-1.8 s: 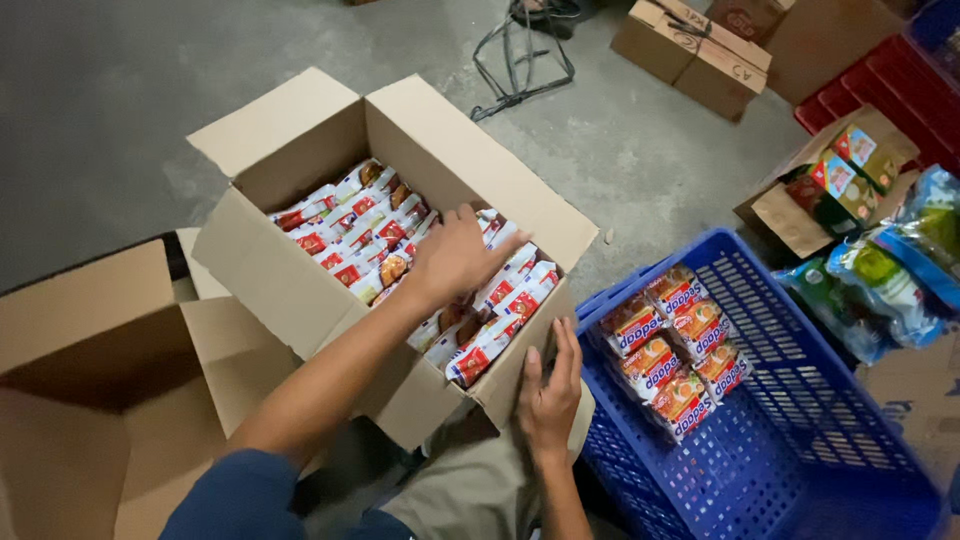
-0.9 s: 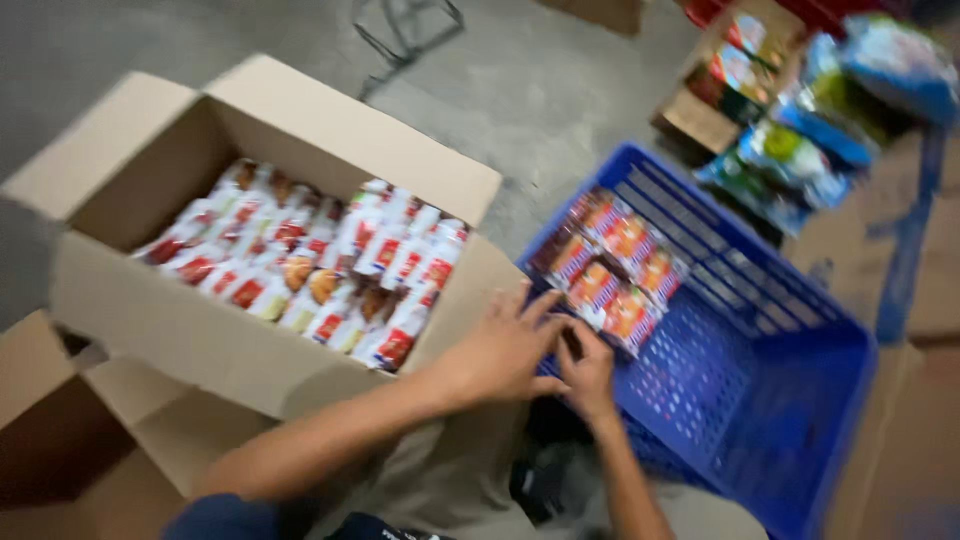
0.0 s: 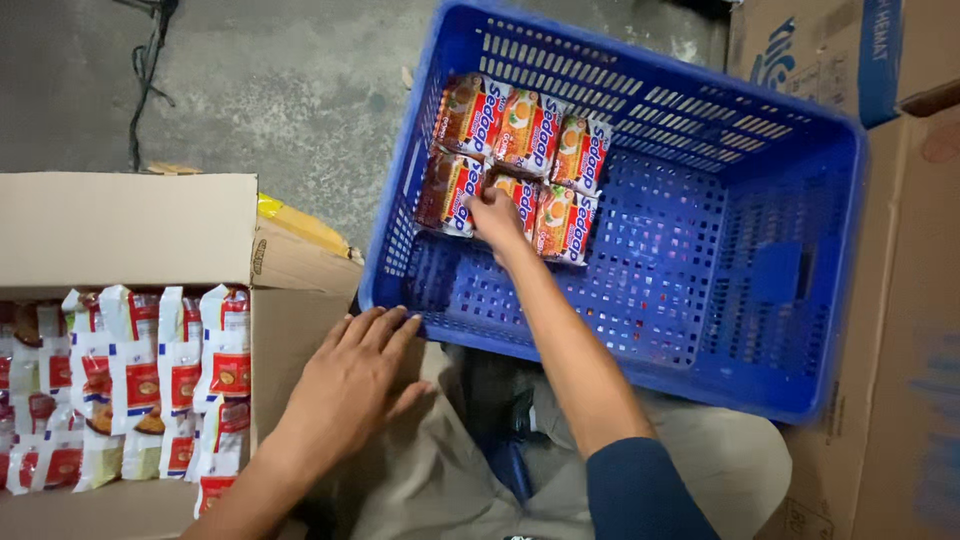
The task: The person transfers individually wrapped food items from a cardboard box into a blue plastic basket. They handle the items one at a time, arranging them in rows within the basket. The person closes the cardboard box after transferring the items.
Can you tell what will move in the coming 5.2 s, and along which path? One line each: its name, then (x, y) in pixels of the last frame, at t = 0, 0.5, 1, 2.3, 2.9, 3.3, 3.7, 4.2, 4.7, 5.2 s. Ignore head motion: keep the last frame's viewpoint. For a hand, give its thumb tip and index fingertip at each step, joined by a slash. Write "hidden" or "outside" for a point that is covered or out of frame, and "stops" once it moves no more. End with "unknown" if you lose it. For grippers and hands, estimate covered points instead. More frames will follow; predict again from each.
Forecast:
Sedaap instant noodle packet: (454, 192) (468, 186) (408, 256) (213, 420) (210, 428) (162, 471) stops
Sedaap instant noodle packet: (526, 132) (526, 132) (526, 132) (526, 132) (526, 132) (526, 132) (526, 132) (525, 131) (528, 146) (469, 199)
left hand: (429, 385)/(416, 318) (434, 389)/(425, 321) (430, 374)/(389, 269) (220, 444)/(172, 431) (261, 459)/(209, 451) (288, 453)/(166, 488) (382, 390)/(367, 329) (390, 382)/(368, 317) (386, 390)/(368, 325) (388, 392)/(380, 308)
right hand: (465, 195)/(474, 196) (460, 201)/(477, 190) (409, 282)/(426, 245) (272, 399)/(261, 364) (289, 396)/(280, 362) (413, 313)/(407, 300) (565, 212)/(560, 218) (516, 130)/(555, 151) (525, 155)/(555, 142) (468, 215)/(496, 198)

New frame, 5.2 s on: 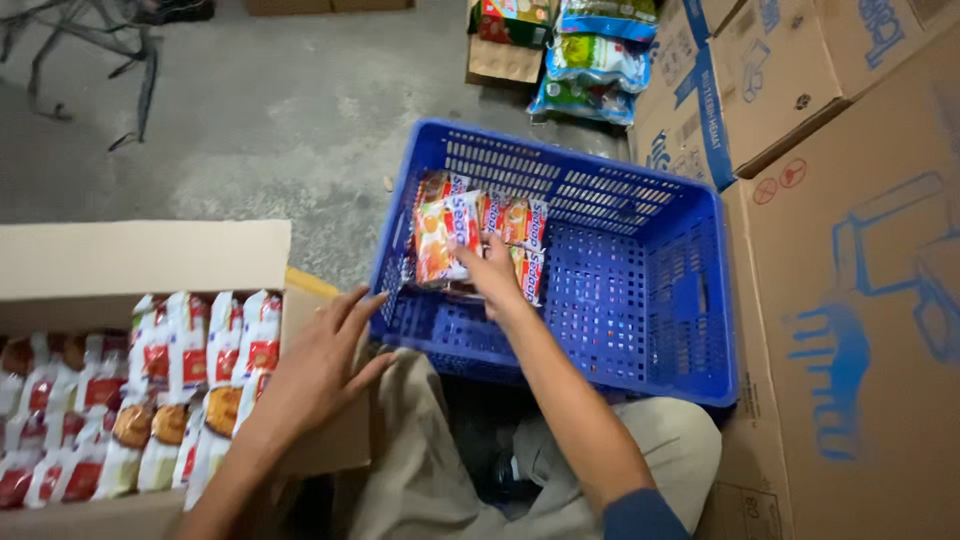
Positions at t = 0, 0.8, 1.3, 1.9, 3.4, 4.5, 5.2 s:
Sedaap instant noodle packet: (447, 237) (58, 440) (175, 413) (171, 426) (162, 446) stops
Sedaap instant noodle packet: (441, 187) (441, 187) (441, 187) (441, 187) (441, 187) (437, 204) (287, 312)
left hand: (393, 365)/(388, 296) (128, 488)/outside (200, 437)/(151, 422) (220, 418)/(159, 434) (369, 378)/(359, 325) (363, 368)/(353, 327) (248, 317)/(277, 293)
right hand: (447, 243)/(466, 238) (250, 393)/(232, 368) (273, 381)/(252, 366) (288, 375)/(273, 369) (523, 276)/(519, 267) (426, 210)/(447, 201) (312, 344)/(283, 337)

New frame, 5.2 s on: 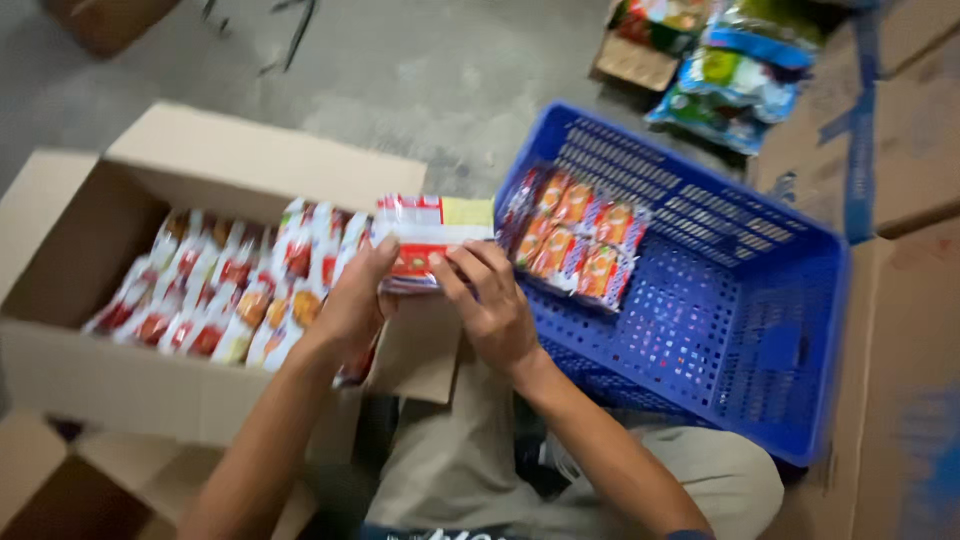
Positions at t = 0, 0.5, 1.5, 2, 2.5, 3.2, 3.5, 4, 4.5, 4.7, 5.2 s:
Sedaap instant noodle packet: (432, 241) (197, 307) (247, 332) (256, 337) (252, 337) (246, 332) stops
Sedaap instant noodle packet: (603, 274) (603, 274) (603, 274) (603, 274) (603, 274) (603, 274) (603, 274) (596, 279) (618, 252) (578, 235) (369, 295)
left hand: (405, 235)/(420, 224) (210, 348)/(170, 293) (232, 265)/(223, 292) (270, 229)/(288, 251) (299, 230)/(287, 229) (453, 349)/(480, 305) (455, 351)/(472, 308) (441, 345)/(468, 306) (465, 334)/(476, 301) (458, 291)/(463, 256) (358, 297)/(359, 277)
right hand: (446, 276)/(429, 260) (360, 350)/(343, 333) (373, 341)/(392, 281) (370, 333)/(414, 271) (368, 333)/(410, 271) (601, 294)/(599, 284) (626, 301)/(626, 298) (587, 278)/(606, 291) (608, 272)/(627, 263) (584, 266)/(601, 237) (387, 322)/(369, 318)

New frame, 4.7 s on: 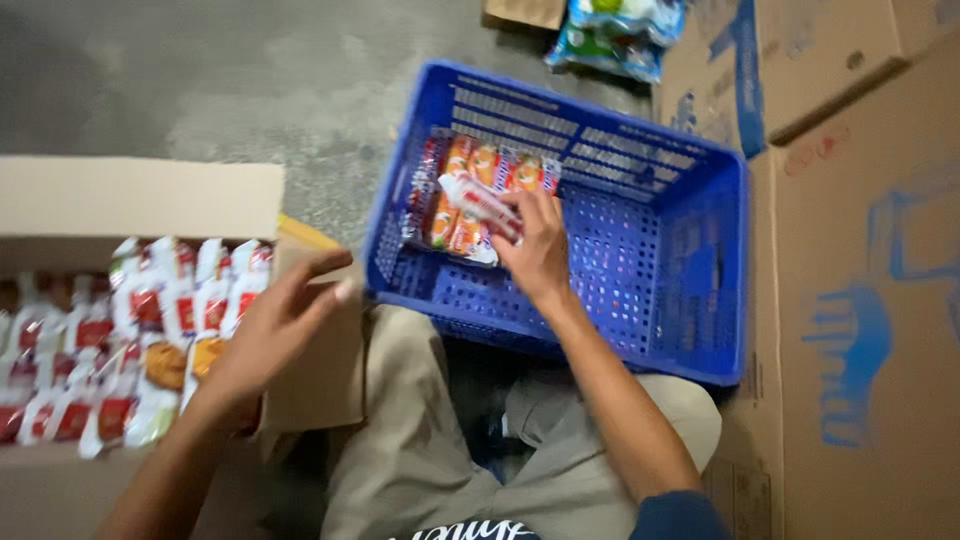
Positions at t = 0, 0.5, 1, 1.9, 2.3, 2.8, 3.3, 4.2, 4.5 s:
Sedaap instant noodle packet: (480, 206) (242, 329) outside (76, 297) (89, 263) (97, 280) (103, 295) stops
Sedaap instant noodle packet: (473, 239) (473, 239) (473, 239) (473, 239) (473, 239) (473, 239) (473, 239) (482, 224) (430, 194)
left hand: (350, 299)/(352, 257) (229, 334)/(230, 310) (10, 334)/outside outside/(95, 295) (63, 242)/(127, 296) (249, 258)/(137, 208) (324, 322)/(322, 254) (327, 320)/(319, 262) (358, 308)/(336, 247)
right hand: (492, 236)/(502, 203) (274, 352)/(245, 356) (238, 402)/(201, 379) (253, 394)/(217, 361) (255, 392)/(222, 360) (386, 328)/(377, 290) (524, 248)/(524, 252) (482, 230)/(495, 224) (436, 221)/(450, 184)

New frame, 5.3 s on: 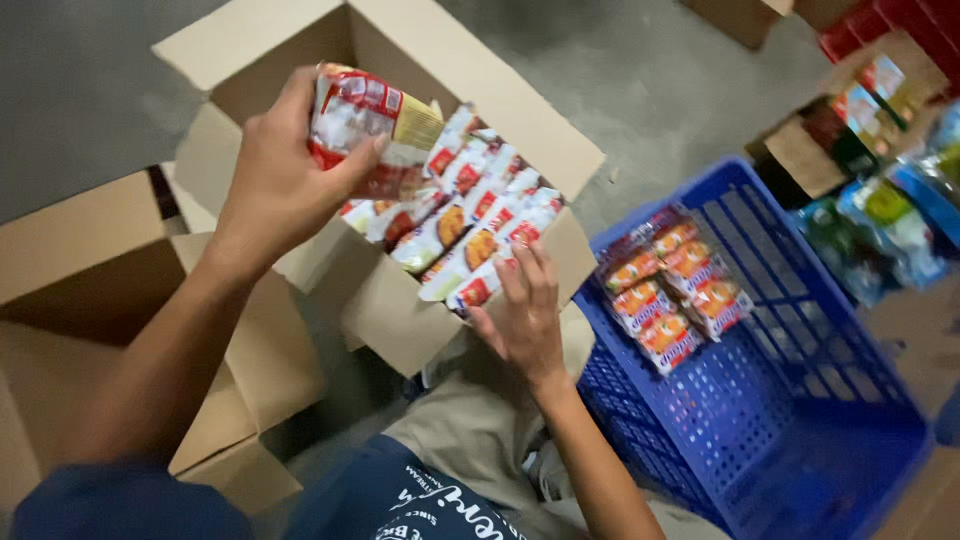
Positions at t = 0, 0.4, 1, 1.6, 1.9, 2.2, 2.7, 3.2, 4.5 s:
Sedaap instant noodle packet: (372, 132) (400, 194) (381, 203) hidden hidden hidden hidden hidden hidden
Sedaap instant noodle packet: (718, 306) (718, 306) (718, 306) (718, 306) (718, 306) (718, 306) (718, 306) (722, 299) (539, 263)
left hand: (382, 149)/(345, 86) (420, 194)/(400, 181) (458, 129)/(417, 140) (484, 187)/(431, 149) (481, 179)/(434, 127) (542, 242)/(558, 195) (545, 298)/(589, 275) (538, 294)/(582, 279) (534, 260)/(528, 236)
right hand: (470, 308)/(497, 259) (485, 312)/(512, 266) (500, 310)/(535, 263) (496, 305)/(533, 260) (508, 310)/(543, 265) (612, 332)/(650, 308) (670, 369)/(678, 368) (713, 298)/(720, 325) (531, 300)/(538, 294)

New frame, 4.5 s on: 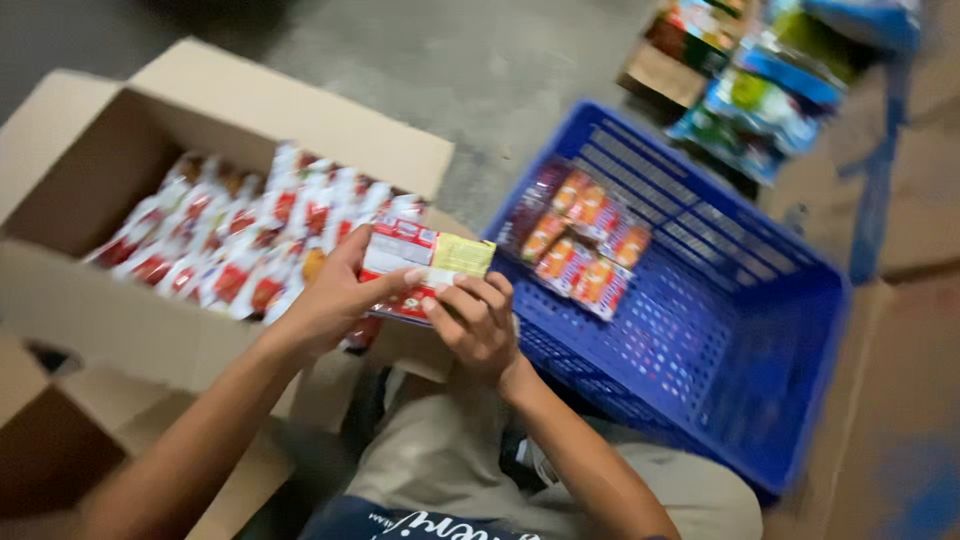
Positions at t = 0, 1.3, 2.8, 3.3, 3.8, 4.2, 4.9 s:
Sedaap instant noodle packet: (425, 272) (248, 193) (246, 201) stops
Sedaap instant noodle packet: (542, 237) (542, 237) (542, 237) (542, 237) (536, 237) (554, 214) (423, 243)
left hand: (412, 272)/(401, 250) (257, 125)/(241, 157) (463, 283)/(463, 217) (441, 300)/(465, 251) (441, 299)/(465, 253) (456, 288)/(472, 255) (428, 251)/(411, 215)
right hand: (424, 312)/(422, 305) (367, 324)/(357, 285) (550, 305)/(557, 280) (568, 261)/(567, 265) (525, 235)/(535, 246) (547, 219)/(558, 224) (431, 273)/(421, 255)

